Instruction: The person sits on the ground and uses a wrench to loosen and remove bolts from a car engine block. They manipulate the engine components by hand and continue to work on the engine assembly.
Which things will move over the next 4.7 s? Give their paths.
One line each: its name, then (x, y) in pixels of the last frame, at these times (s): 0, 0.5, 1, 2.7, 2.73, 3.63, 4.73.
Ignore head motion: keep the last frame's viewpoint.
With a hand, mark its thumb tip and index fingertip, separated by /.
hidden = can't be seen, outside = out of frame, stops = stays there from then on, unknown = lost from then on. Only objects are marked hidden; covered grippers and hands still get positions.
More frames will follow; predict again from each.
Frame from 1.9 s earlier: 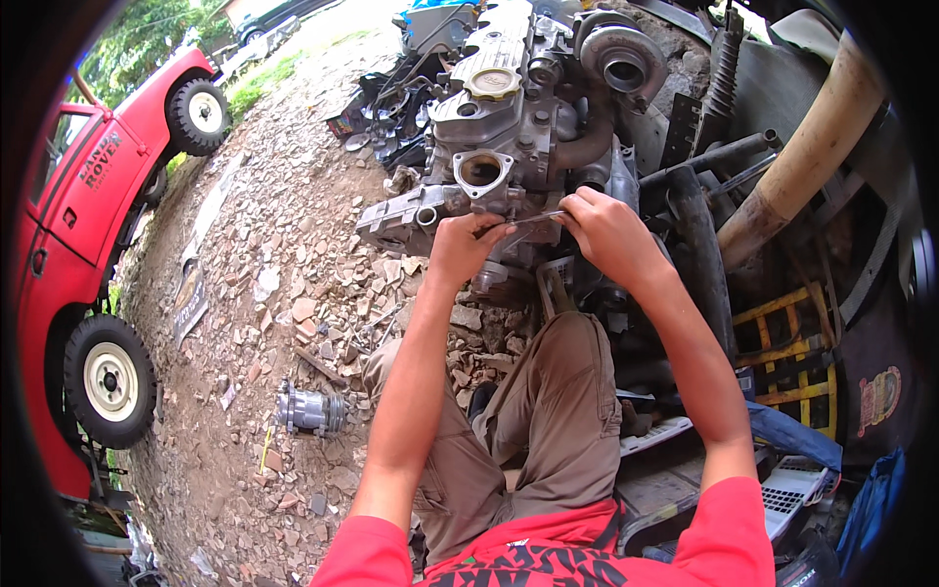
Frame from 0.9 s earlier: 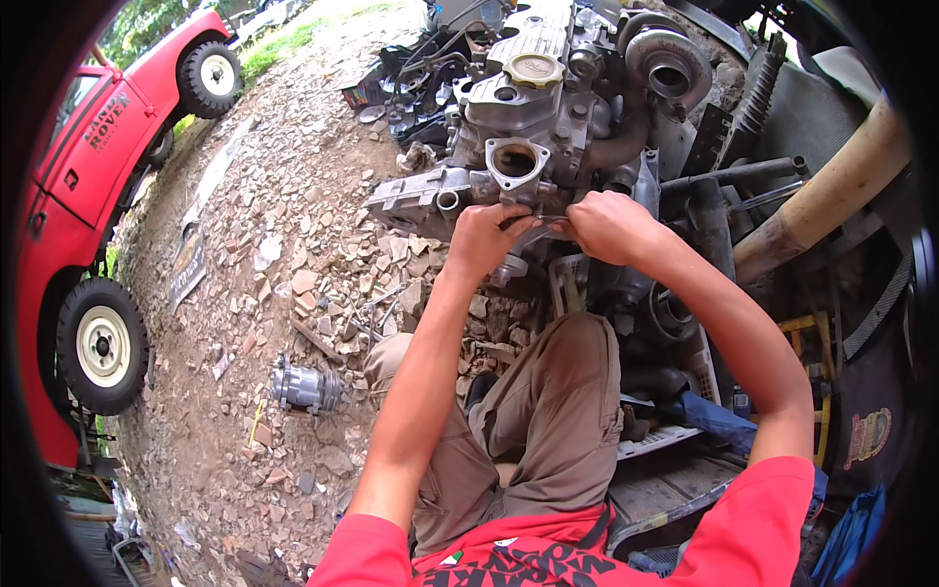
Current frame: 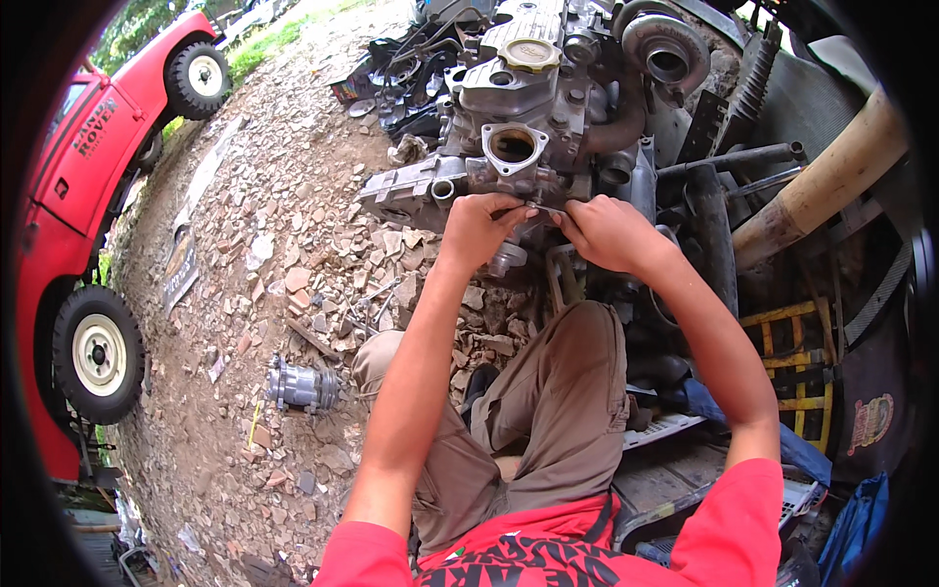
right hand: (562, 223)/(581, 229) (582, 214)/(587, 216) (570, 227)/(582, 227) (572, 215)/(576, 214) (572, 216)/(576, 215) (570, 222)/(584, 224) (567, 241)/(577, 245)

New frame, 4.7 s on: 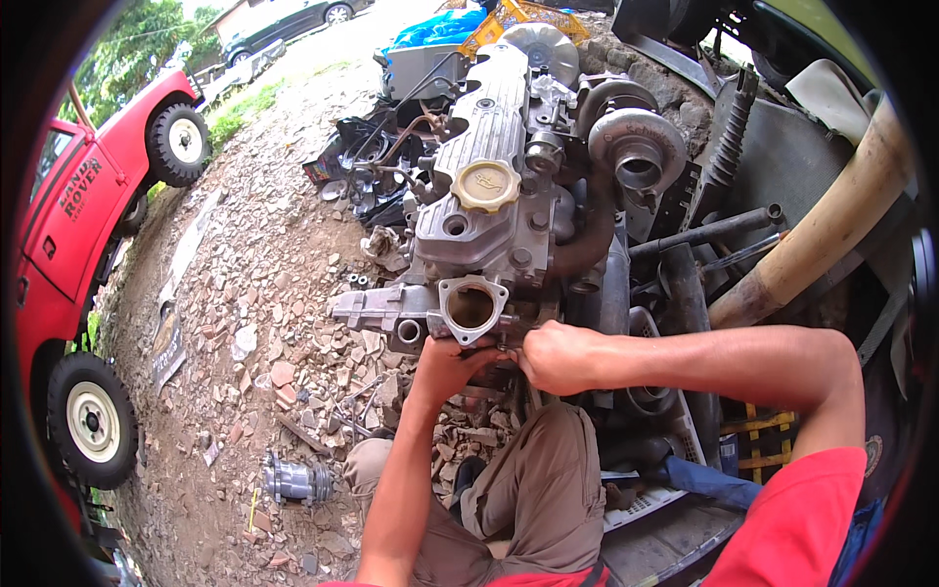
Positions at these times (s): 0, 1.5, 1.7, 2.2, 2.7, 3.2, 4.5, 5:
right hand: (535, 372)/(546, 369) (537, 357)/(527, 345) (540, 361)/(531, 349) (519, 358)/(532, 364) (516, 355)/(529, 350) (525, 355)/(538, 351) (523, 379)/(542, 363) (525, 359)/(540, 358)

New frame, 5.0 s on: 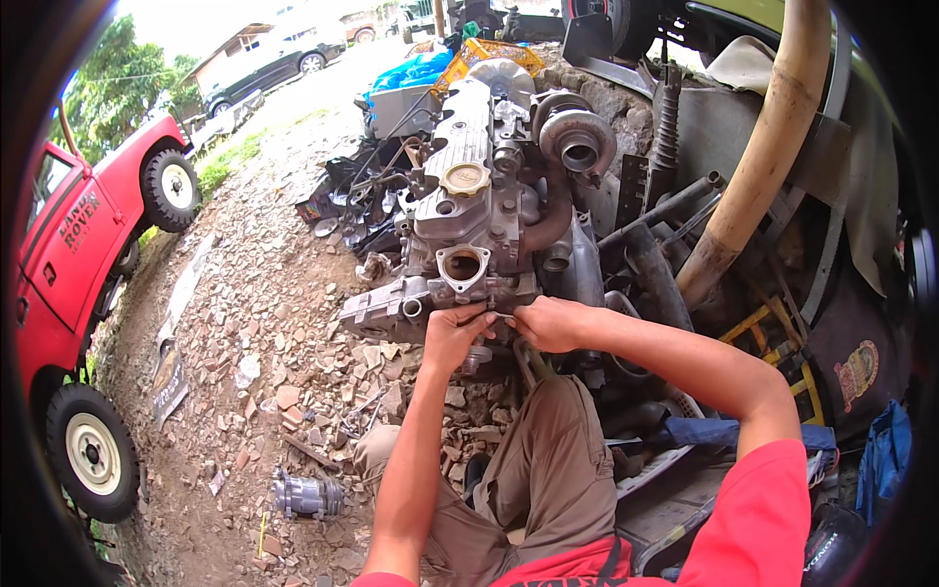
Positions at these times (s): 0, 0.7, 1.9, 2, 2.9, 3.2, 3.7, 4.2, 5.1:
right hand: (512, 325)/(526, 327) (507, 323)/(507, 313) (519, 344)/(533, 319) (521, 342)/(533, 318) (509, 318)/(526, 329) (510, 319)/(521, 316) (504, 326)/(506, 321) (501, 317)/(525, 322) (515, 320)/(528, 318)

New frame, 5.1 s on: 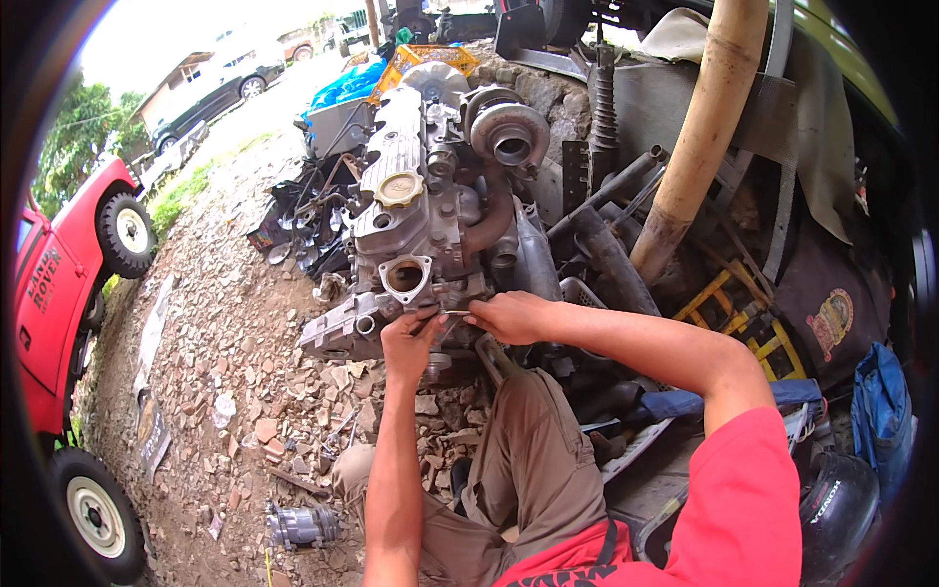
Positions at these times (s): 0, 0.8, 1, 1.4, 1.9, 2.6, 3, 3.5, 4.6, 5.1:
right hand: (471, 322)/(484, 318) (476, 323)/(483, 315) (454, 324)/(457, 315) (437, 324)/(438, 312) (462, 332)/(461, 323) (467, 327)/(485, 320) (486, 335)/(494, 326) (471, 317)/(485, 312) (456, 319)/(456, 311) (451, 343)/(444, 324)

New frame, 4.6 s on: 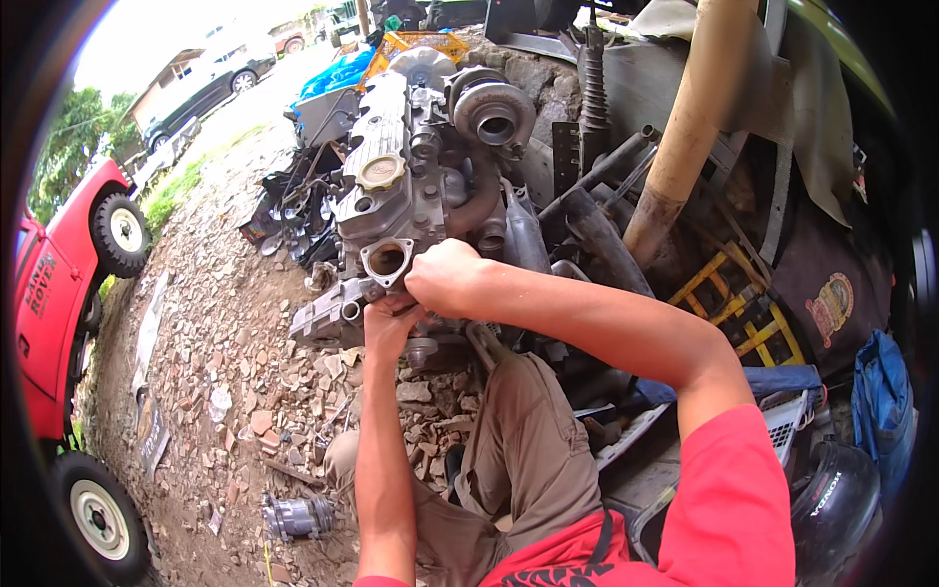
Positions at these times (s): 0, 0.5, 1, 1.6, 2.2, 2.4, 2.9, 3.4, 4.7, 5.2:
right hand: (440, 303)/(440, 295) (437, 328)/(430, 308) (425, 321)/(455, 304) (450, 314)/(472, 315) (453, 304)/(466, 307) (451, 309)/(462, 309) (455, 306)/(451, 293) (450, 303)/(441, 297) (458, 334)/(479, 313) (447, 309)/(464, 317)

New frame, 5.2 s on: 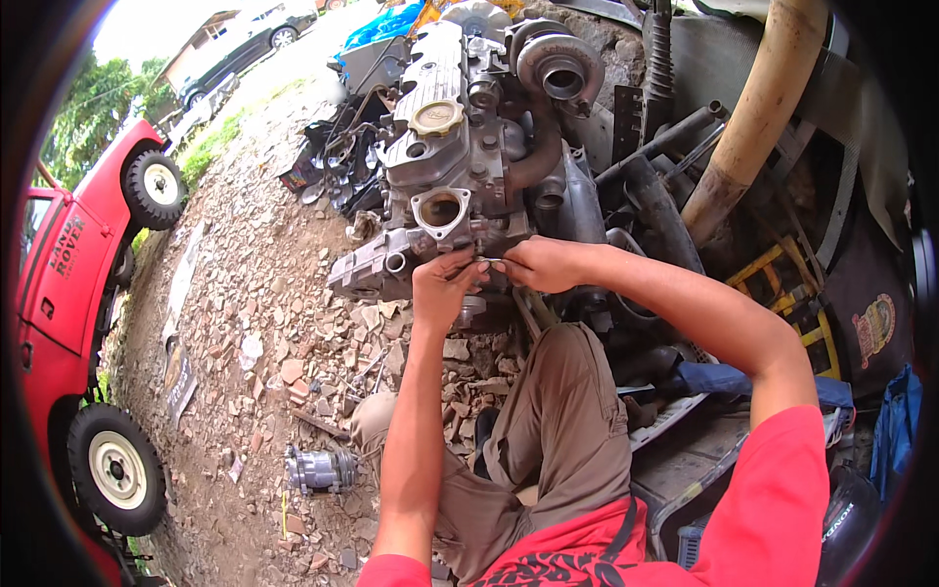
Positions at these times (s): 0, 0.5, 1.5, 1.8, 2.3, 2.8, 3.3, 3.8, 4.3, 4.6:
right hand: (501, 268)/(518, 277) (513, 254)/(529, 253) (514, 266)/(533, 267) (516, 274)/(529, 276) (510, 271)/(526, 275) (509, 254)/(528, 249) (510, 247)/(533, 244) (512, 250)/(534, 249) (507, 254)/(529, 252) (496, 258)/(529, 260)

